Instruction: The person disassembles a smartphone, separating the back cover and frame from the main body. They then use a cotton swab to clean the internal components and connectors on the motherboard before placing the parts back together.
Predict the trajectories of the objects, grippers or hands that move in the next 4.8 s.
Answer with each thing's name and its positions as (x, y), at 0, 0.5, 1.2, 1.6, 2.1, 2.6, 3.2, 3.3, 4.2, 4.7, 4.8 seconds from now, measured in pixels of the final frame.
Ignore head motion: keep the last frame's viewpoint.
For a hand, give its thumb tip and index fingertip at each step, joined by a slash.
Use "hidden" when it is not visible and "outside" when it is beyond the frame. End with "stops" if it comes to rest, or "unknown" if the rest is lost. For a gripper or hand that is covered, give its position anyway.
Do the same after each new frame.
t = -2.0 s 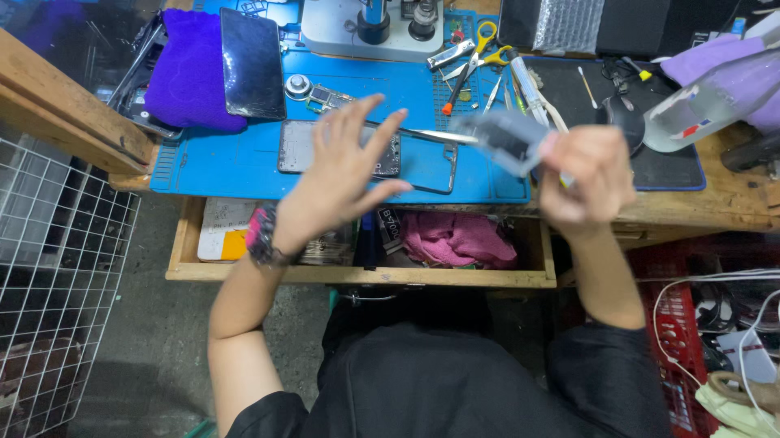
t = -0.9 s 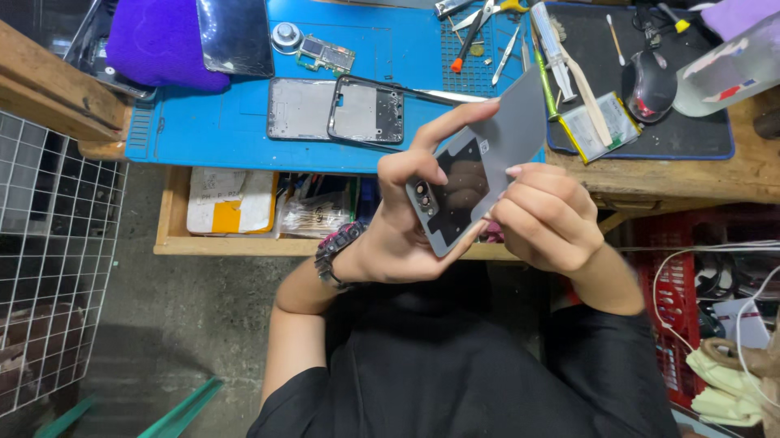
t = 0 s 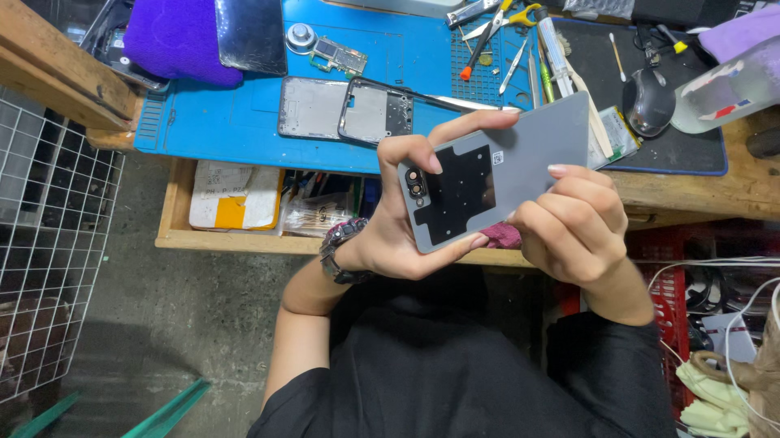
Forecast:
phone back cover, dark purple outside and grey inside: (497, 173) (495, 169) (487, 188) (487, 184) (505, 172) (502, 173) (507, 176) (504, 175) (489, 139) (501, 143) (666, 94)
left hand: (488, 236)/(440, 166) (478, 229)/(437, 155) (460, 239)/(446, 171) (456, 237)/(449, 112) (455, 208)/(456, 103) (467, 213)/(476, 106) (475, 207)/(482, 110) (476, 204)/(484, 111) (470, 174)/(467, 84) (465, 178)/(472, 88) (449, 168)/(453, 74)
right hand: (519, 199)/(518, 205) (522, 204)/(546, 198) (575, 138)/(577, 137) (575, 145)/(575, 144) (577, 156)/(573, 143) (555, 163)/(557, 153) (554, 144)/(552, 132) (545, 143)/(547, 132) (529, 98)/(532, 98) (535, 138)/(541, 134) (664, 109)/(664, 112)

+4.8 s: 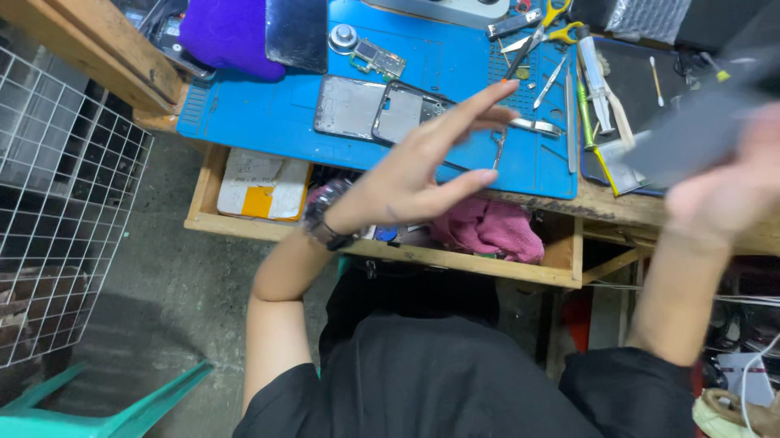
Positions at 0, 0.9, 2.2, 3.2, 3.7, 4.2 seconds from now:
phone back cover, dark purple outside and grey inside: (707, 122) (621, 211) (687, 211) (598, 187) (608, 197) (610, 213)
thin dark phone rim frame: (439, 127) (508, 95) (537, 156) (599, 185) (611, 196) (613, 212)
left hand: (482, 178)/(497, 85) (457, 175)/(450, 80) (469, 191)/(517, 169) (559, 264)/(541, 162) (567, 268)/(546, 173) (567, 274)/(551, 178)
right hand: (703, 138)/(702, 140) (654, 216)/(635, 183) (671, 236)/(717, 244) (629, 231)/(638, 182) (654, 247)/(632, 154) (654, 278)/(619, 163)

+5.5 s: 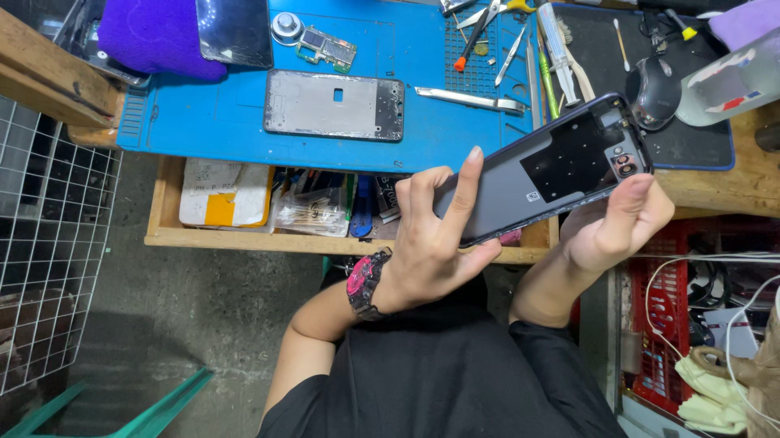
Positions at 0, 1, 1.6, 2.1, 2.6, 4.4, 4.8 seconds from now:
phone back cover, dark purple outside and grey inside: (542, 174) (520, 145) (529, 157) (523, 169) (503, 154) (411, 149) (445, 157)
thin dark phone rim frame: (544, 173) (515, 176) (535, 160) (529, 173) (517, 168) (418, 147) (456, 158)
left hand: (495, 246)/(475, 158) (465, 193)/(464, 181) (473, 203)/(477, 186) (467, 222)/(480, 201) (455, 205)/(459, 189) (406, 191)/(402, 176) (430, 204)/(424, 176)
right hand: (650, 182)/(618, 175) (565, 158)/(558, 166) (603, 136)/(580, 136) (595, 149)/(586, 161) (580, 139)/(587, 128) unknown

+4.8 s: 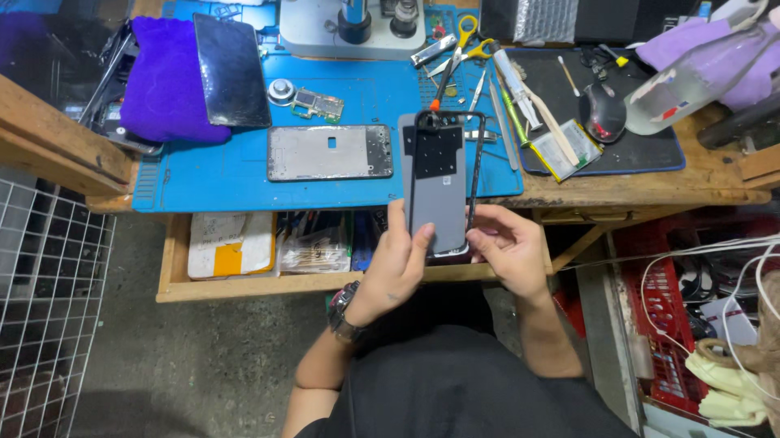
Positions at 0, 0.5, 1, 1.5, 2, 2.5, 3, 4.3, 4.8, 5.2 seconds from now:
phone back cover, dark purple outside and grey inside: (434, 185) (463, 198) (483, 194) (507, 184) (460, 184) (433, 195) (430, 188) stops
thin dark phone rim frame: (444, 185) (475, 197) (491, 196) (515, 188) (461, 190) (434, 198) (431, 191) hidden hidden hidden
left hand: (426, 228)/(417, 204) (441, 249)/(439, 217) (432, 236)/(434, 191) (429, 233)/(440, 200) (398, 216)/(416, 189) (383, 228)/(403, 205) (407, 229)/(394, 207) (401, 221)/(395, 177) (407, 217)/(397, 178) (423, 216)/(418, 178)
right hand: (474, 231)/(468, 208) (479, 250)/(481, 230) (484, 252)/(486, 238) (476, 224)/(479, 209) (527, 188)/(533, 180) (499, 205)/(495, 201) (491, 207)/(494, 193) (493, 204)/(480, 177) (488, 206)/(480, 177) (470, 208)/(463, 184)

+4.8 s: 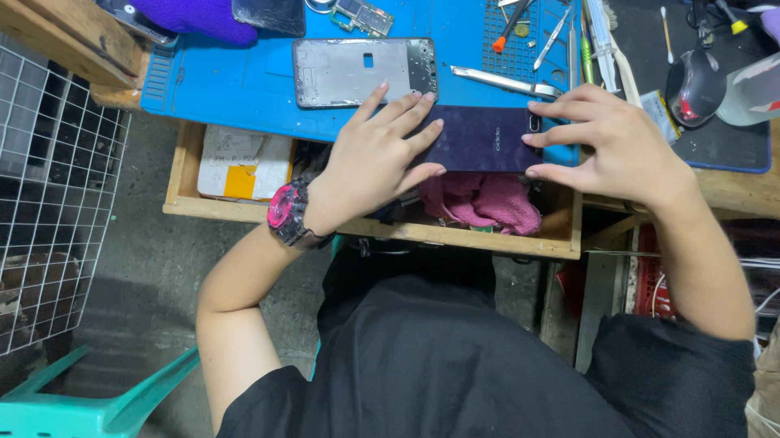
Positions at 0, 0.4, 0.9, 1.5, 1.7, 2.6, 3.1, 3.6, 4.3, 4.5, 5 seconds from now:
phone back cover, dark purple outside and grey inside: (475, 139) (475, 139) (482, 138) (492, 147) (502, 157) (566, 255) (573, 252) (567, 266) (564, 251) (559, 249) (597, 212)
thin dark phone rim frame: hidden hidden hidden (493, 142) (502, 151) (566, 249) (573, 245) (568, 257) (564, 248) (559, 245) (592, 209)
left hand: (440, 172)/(439, 124) (459, 174)/(462, 128) (459, 182)/(476, 100) (458, 158)/(473, 132) (460, 175)/(479, 149) (497, 253)/(539, 253) (506, 258)/(551, 254) (522, 269)/(521, 241) (524, 273)/(522, 230) (501, 262)/(514, 236) (486, 233)/(498, 214)
right hand: (534, 176)/(533, 141) (514, 175)/(512, 145) (497, 180)/(494, 146) (520, 127)/(515, 118) (533, 138)/(531, 132) (588, 242)/(611, 225) (601, 245)/(623, 222) (602, 270)/(620, 246) (609, 257)/(623, 240) (615, 253)/(637, 238) (633, 196)/(667, 188)

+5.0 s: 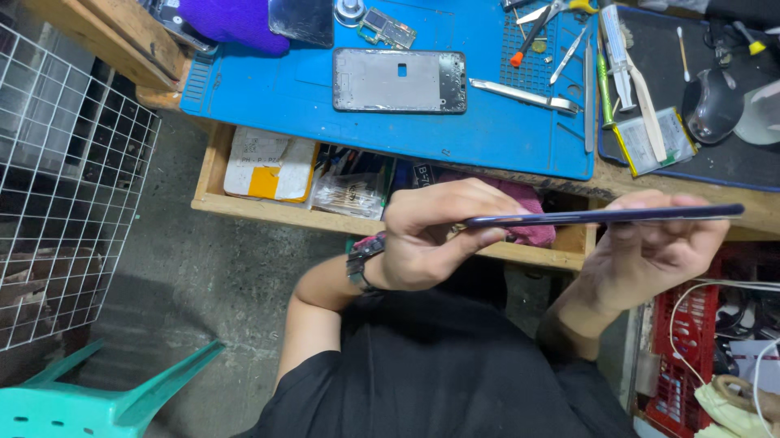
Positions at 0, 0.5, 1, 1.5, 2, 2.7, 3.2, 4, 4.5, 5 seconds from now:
phone back cover, dark purple outside and grey inside: (609, 218) (620, 207) (591, 199) (666, 252) (528, 192) (519, 174) (532, 183) (574, 220) (540, 210) (554, 222)
thin dark phone rim frame: (604, 215) (620, 203) (559, 177) (565, 178) (539, 174) (530, 159) (531, 168) (574, 215) (540, 202) (551, 210)
left hand: (500, 232)/(512, 214) (512, 234)/(532, 219) (454, 149)/(482, 168) (479, 141)/(521, 138) (481, 146)/(514, 145) (491, 143)/(519, 138) (513, 161)/(529, 144) (543, 235)/(556, 216) (534, 206)/(539, 194) (518, 214)/(521, 182)
right hand: (646, 206)/(680, 199) (651, 212)/(680, 197) (645, 231)/(665, 226) (659, 226)/(672, 190) (515, 176)/(514, 133) (521, 159)/(528, 126) (528, 168)/(532, 147) (567, 217)/(603, 181) (554, 213)/(571, 182) (570, 211)/(614, 174)

